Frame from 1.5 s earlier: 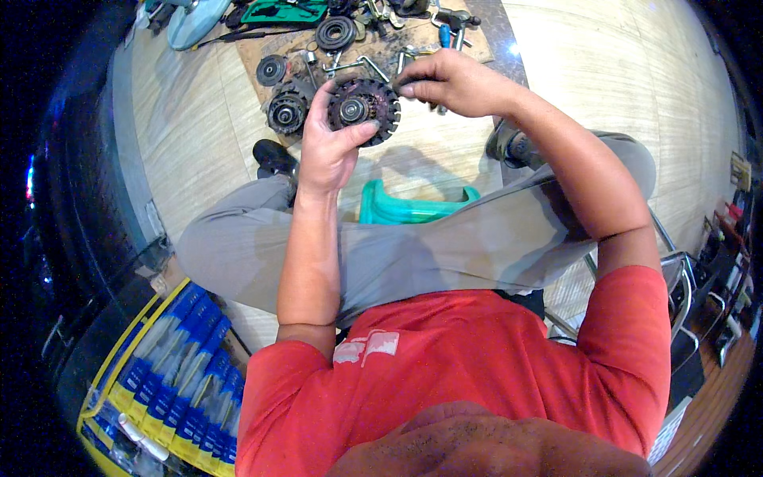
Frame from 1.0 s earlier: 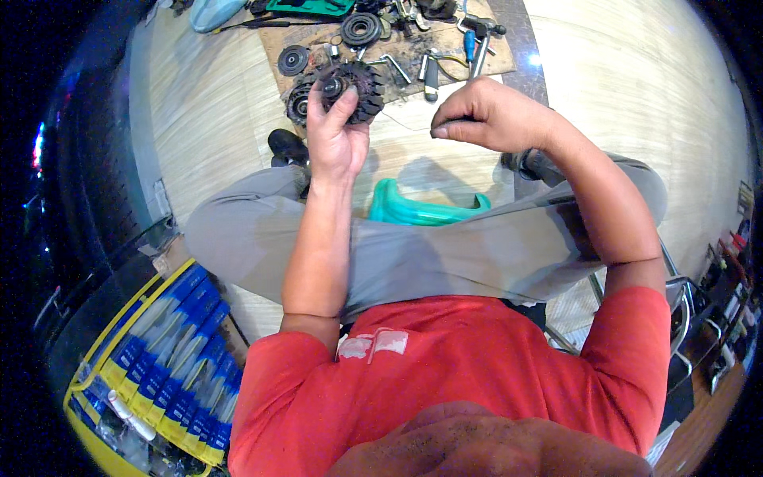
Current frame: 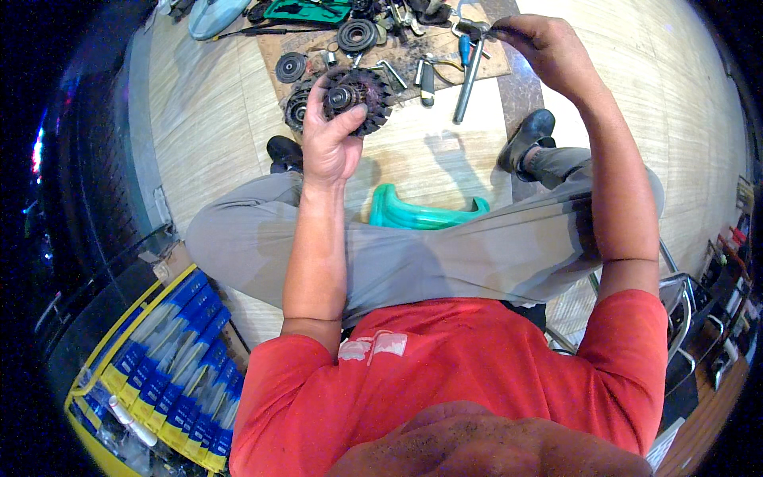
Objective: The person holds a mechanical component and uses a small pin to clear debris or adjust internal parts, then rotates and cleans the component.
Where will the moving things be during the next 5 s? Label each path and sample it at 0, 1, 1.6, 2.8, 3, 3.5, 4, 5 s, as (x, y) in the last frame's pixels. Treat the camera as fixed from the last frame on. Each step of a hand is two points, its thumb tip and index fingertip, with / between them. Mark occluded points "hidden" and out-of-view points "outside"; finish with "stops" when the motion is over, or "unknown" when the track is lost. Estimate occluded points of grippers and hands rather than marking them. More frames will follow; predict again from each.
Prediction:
dark slotted motor rotor: (355, 100) (377, 114) (332, 95) (337, 97) (333, 97) (359, 107) (373, 88) (373, 78)
thin copper wire: (459, 45) (411, 92) (395, 120) (458, 49) (460, 47) hidden hidden hidden
left hand: (361, 109)/(341, 69) (384, 128)/(366, 79) (347, 98)/(319, 73) (351, 110)/(320, 67) (352, 105)/(318, 68) (370, 106)/(340, 98) (388, 88)/(359, 80) outside
right hand: (503, 36)/(498, 26) (426, 99)/(413, 79) (427, 130)/(425, 124) (497, 47)/(499, 42) (505, 47)/(503, 37) (540, 36)/(541, 31) (516, 75)/(518, 71) (453, 48)/(449, 42)

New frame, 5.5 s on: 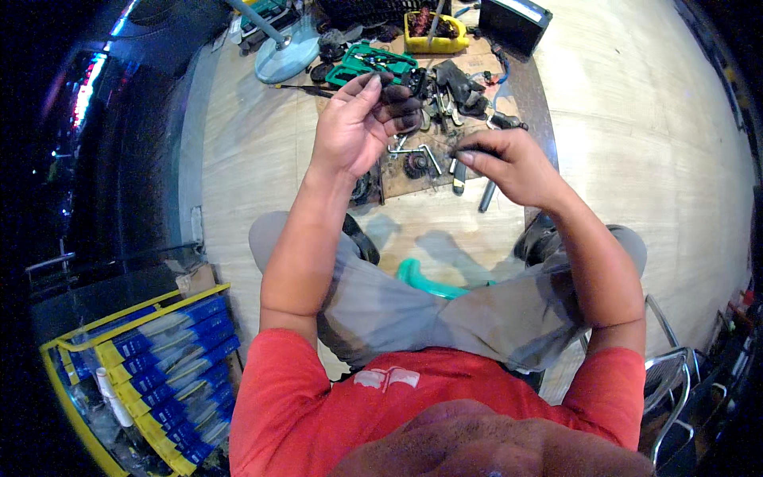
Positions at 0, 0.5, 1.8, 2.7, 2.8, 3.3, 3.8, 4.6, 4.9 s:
thin copper wire: (420, 123) (400, 98) (402, 93) (408, 98) (409, 97) (409, 99) (409, 99) (427, 114) (449, 127)
left hand: (369, 83)/(388, 75) (345, 59)/(359, 51) (330, 62)/(338, 55) (383, 76)/(394, 68) (381, 74)/(393, 65) (380, 77)/(390, 68) (380, 75)/(389, 70) (404, 87)/(418, 92) (441, 127)/(449, 130)
right hand: (466, 160)/(460, 154) (440, 130)/(437, 133) (459, 126)/(455, 124) (430, 123)/(430, 120) (436, 116)/(434, 119) (432, 120)/(428, 134) (434, 122)/(430, 129) (448, 133)/(455, 126) (463, 123)/(475, 116)

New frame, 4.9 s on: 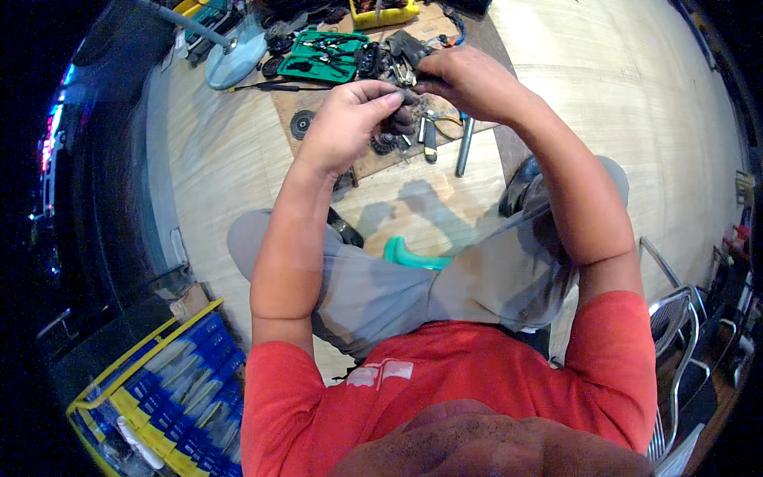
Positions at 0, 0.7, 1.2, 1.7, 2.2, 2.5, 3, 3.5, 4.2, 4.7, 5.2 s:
thin copper wire: (408, 95) (404, 92) (381, 91) (363, 85) (390, 94) (414, 107) (391, 96) (374, 90) (375, 89) (382, 92) (411, 104)
left hand: (399, 96)/(408, 98) (404, 96)/(400, 94) (367, 72)/(383, 63) (338, 62)/(349, 55) (369, 76)/(387, 71) (406, 111)/(412, 108) (381, 78)/(393, 73) (356, 69)/(367, 58) (356, 69)/(370, 56) (366, 73)/(379, 66) (408, 107)/(407, 103)
right hand: (422, 89)/(434, 79) (417, 88)/(422, 85) (398, 106)/(401, 101) (392, 105)/(395, 102) (413, 112)/(420, 101) (429, 87)/(439, 82) (404, 107)/(404, 103) (392, 112)/(392, 105) (393, 112)/(389, 103) (413, 112)/(414, 103) (422, 90)/(433, 83)

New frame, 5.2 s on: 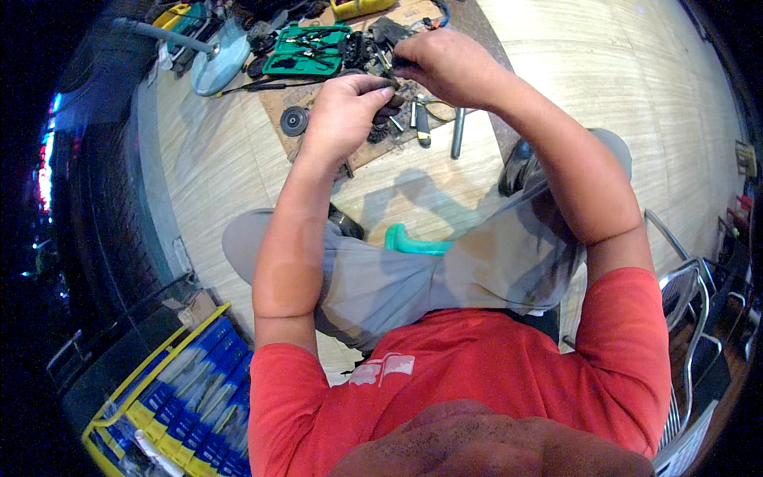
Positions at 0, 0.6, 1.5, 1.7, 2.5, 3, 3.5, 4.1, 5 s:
thin copper wire: (393, 87) (355, 77) (359, 80) (384, 92) (373, 78) (358, 76) (353, 78) (399, 92) (357, 75)
left hand: (390, 91)/(390, 87) (339, 56)/(352, 45) (336, 62)/(353, 55) (372, 79)/(388, 80) (362, 65)/(372, 57) (339, 58)/(349, 46) (335, 59)/(345, 49) (393, 93)/(401, 89) (337, 57)/(351, 45)
right hand: (403, 71)/(414, 64) (376, 92)/(379, 88) (400, 83)/(404, 75) (411, 81)/(420, 74) (383, 89)/(386, 85) (377, 96)/(380, 92) (379, 99)/(374, 87) (409, 68)/(418, 60) (382, 93)/(383, 86)

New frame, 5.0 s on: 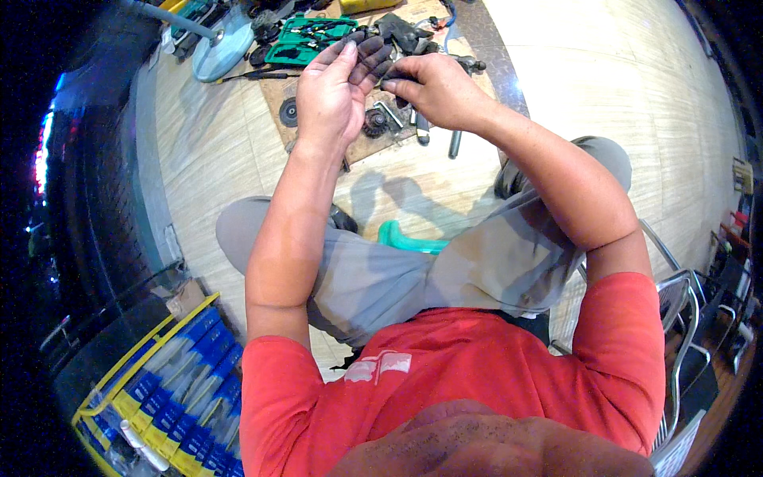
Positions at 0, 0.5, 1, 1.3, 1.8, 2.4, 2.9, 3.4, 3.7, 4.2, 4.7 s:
thin copper wire: (365, 66) (352, 64) (391, 86) (414, 100) (408, 81) (360, 63) (354, 66) (404, 90) (393, 73) (356, 63) (350, 74)
left hand: (346, 46)/(361, 36) (320, 42)/(333, 37) (397, 65)/(409, 67) (419, 91)/(424, 91) (410, 90)/(411, 87) (340, 43)/(355, 32) (332, 47)/(345, 36) (398, 90)/(407, 85) (394, 77)/(393, 68) (333, 44)/(349, 34) (328, 48)/(346, 41)
right hand: (389, 85)/(390, 78) (380, 84)/(378, 75) (430, 91)/(433, 84) (428, 78)/(437, 75) (412, 70)/(427, 62) (387, 82)/(391, 74) (384, 86)/(386, 76) (413, 63)/(420, 53) (401, 65)/(411, 59) (381, 84)/(385, 83) (387, 84)/(391, 83)

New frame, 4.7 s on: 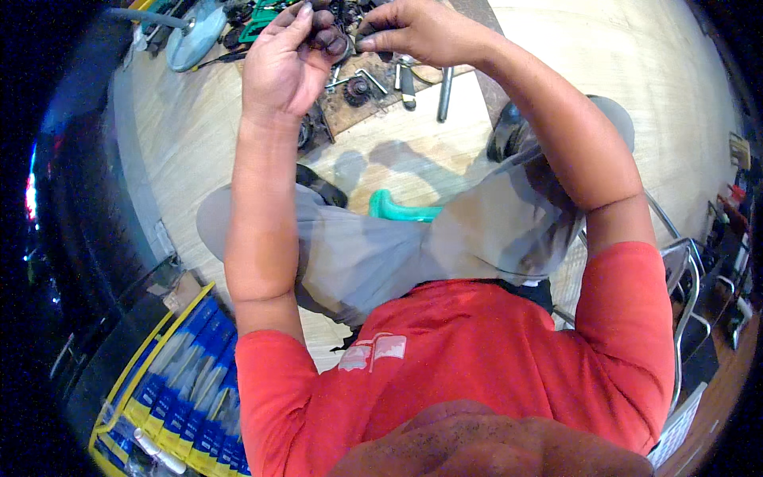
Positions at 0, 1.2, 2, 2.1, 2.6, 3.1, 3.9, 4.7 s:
thin copper wire: (325, 36) (333, 28) (342, 37) (364, 46) (356, 30) (324, 31) (217, 34) (192, 47)
left hand: (299, 11)/(319, 2) (309, 11)/(326, 1) (322, 14)/(346, 15) (351, 30)/(371, 34) (342, 16)/(356, 12) (291, 12)/(307, 2) (181, 35)/(191, 23) (165, 50)/(168, 39)
right hand: (367, 44)/(372, 43) (351, 45)/(349, 46) (378, 51)/(375, 42) (391, 37)/(393, 31) (369, 31)/(370, 20) (351, 46)/(353, 54) (378, 14)/(384, 9) (397, 15)/(407, 13)

